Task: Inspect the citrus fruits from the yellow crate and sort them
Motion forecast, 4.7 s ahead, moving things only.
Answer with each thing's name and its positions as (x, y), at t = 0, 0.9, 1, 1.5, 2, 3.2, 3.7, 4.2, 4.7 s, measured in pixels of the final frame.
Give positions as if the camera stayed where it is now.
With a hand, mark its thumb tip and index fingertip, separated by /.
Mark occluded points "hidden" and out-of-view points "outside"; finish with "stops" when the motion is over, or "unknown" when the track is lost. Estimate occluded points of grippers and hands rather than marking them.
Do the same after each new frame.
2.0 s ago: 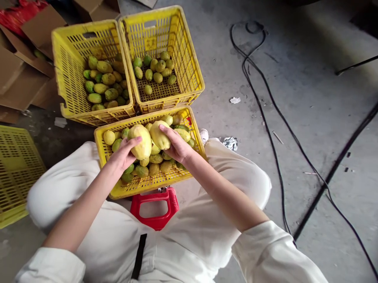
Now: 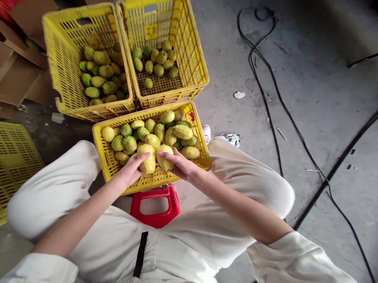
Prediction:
large bumpy yellow lemon: (147, 159) (148, 164) (148, 160) (146, 159) (142, 147) (143, 144) (140, 151) (133, 143) (135, 137)
smooth pale yellow lemon: (165, 157) (165, 165) (165, 160) (164, 158) (164, 145) (162, 144) (169, 144) (166, 142) (173, 133)
left hand: (150, 153)/(150, 149) (145, 156)/(149, 154) (145, 154)/(147, 152) (150, 155)/(148, 145) (146, 146)/(141, 134) (132, 137)/(137, 134) (137, 136)/(142, 137) (131, 133)/(133, 131) (123, 128)/(133, 127)
right hand: (157, 153)/(161, 147) (159, 165)/(163, 156) (162, 159)/(164, 152) (157, 161)/(161, 148) (160, 144)/(161, 134) (163, 138)/(161, 138) (169, 132)/(166, 132) (163, 132)/(162, 132) (178, 120)/(164, 124)

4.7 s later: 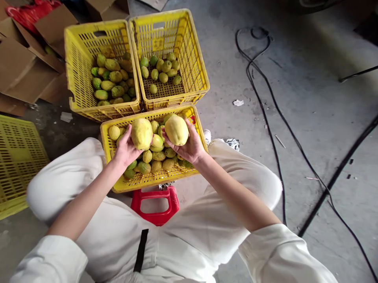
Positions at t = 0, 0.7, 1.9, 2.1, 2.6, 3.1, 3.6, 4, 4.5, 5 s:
smooth pale yellow lemon: (177, 130) (180, 137) (174, 136) (182, 135) (176, 134) (173, 138) (178, 139) (177, 133) (174, 135) (174, 135)
right hand: (182, 119)/(169, 122) (181, 120)/(172, 123) (183, 122)/(169, 124) (186, 119)/(172, 122) (184, 122)/(175, 124) (180, 128)/(170, 128) (177, 126)/(172, 129) (178, 125)/(177, 123) stops

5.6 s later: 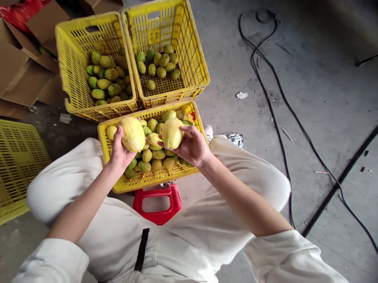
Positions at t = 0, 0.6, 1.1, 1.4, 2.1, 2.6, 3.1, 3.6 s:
large bumpy yellow lemon: (132, 134) (130, 129) (140, 138) (134, 132) (138, 135) (141, 149) (133, 159) hidden
smooth pale yellow lemon: (172, 134) (173, 132) (170, 136) (177, 131) (176, 131) (168, 147) (151, 65) hidden
left hand: (122, 124)/(131, 117) (115, 121)/(128, 117) (127, 127)/(140, 125) (120, 123)/(133, 120) (123, 125)/(136, 120) (140, 140)/(144, 138) (136, 150)/(135, 151) unknown
right hand: (177, 125)/(169, 123) (177, 123)/(167, 123) (175, 125)/(165, 124) (179, 119)/(169, 122) (177, 124)/(170, 120) (164, 143)/(164, 140) (177, 84)/(170, 83) (151, 182)/(148, 173)

